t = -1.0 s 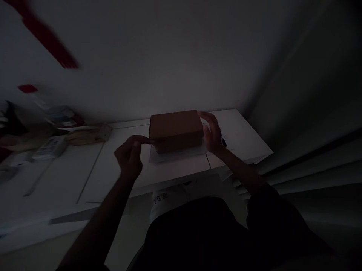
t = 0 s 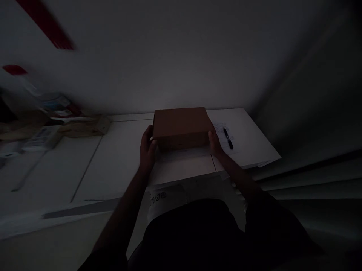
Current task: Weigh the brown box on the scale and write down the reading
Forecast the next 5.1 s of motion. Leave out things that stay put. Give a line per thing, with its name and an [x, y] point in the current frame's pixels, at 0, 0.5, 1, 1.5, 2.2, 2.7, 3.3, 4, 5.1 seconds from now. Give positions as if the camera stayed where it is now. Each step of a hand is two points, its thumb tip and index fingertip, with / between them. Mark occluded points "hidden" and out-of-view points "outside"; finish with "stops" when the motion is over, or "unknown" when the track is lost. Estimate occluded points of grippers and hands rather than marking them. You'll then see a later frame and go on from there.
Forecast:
brown cardboard box: [182, 128] [183, 128] [183, 128] [184, 128] [184, 128] [185, 129] [185, 128] [150, 124] [110, 149]
left hand: [156, 140]/[150, 126] [160, 141]/[154, 127] [160, 142]/[154, 127] [160, 142]/[154, 127] [160, 142]/[153, 127] [160, 142]/[153, 127] [159, 143]/[154, 127] [114, 148]/[104, 131] [63, 181]/[50, 170]
right hand: [209, 131]/[205, 118] [209, 132]/[203, 121] [209, 132]/[204, 121] [209, 132]/[204, 122] [208, 132]/[204, 123] [209, 132]/[204, 123] [208, 132]/[203, 126] [175, 128]/[171, 111] [124, 145]/[120, 129]

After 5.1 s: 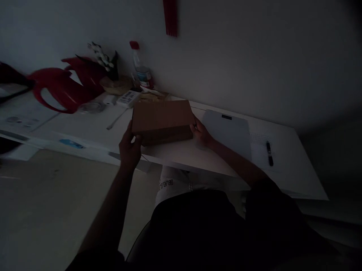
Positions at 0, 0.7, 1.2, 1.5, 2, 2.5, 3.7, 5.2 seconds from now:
black pen: [269, 154] [269, 154] [269, 154] [269, 154] [275, 153] [304, 142] [296, 145] [295, 145]
left hand: [142, 134]/[134, 123] [142, 137]/[132, 123] [190, 134]/[198, 119] [241, 160]/[255, 158] [263, 176]/[271, 172] [267, 170]/[276, 167] [269, 161]/[271, 157] [269, 162]/[272, 157]
right hand: [189, 124]/[186, 110] [192, 127]/[188, 114] [238, 122]/[234, 125] [266, 132]/[268, 135] [266, 149]/[269, 148] [293, 136]/[287, 133] [275, 141]/[277, 147] [276, 141]/[277, 146]

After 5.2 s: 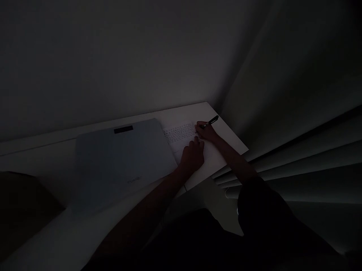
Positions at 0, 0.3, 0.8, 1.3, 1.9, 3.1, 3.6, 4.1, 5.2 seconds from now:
black pen: [209, 123] [208, 123] [208, 122] [206, 128] [198, 137] [194, 139] stops
left hand: [199, 151]/[200, 144] [199, 151]/[200, 144] [199, 151]/[200, 144] [201, 152]/[204, 147] [210, 164]/[213, 162] unknown
right hand: [194, 126]/[199, 131] [195, 127]/[199, 131] [195, 126]/[199, 131] [196, 123]/[197, 122] [196, 130]/[188, 129] [53, 165]/[47, 141] outside/[43, 164] outside [27, 154]/[47, 135]

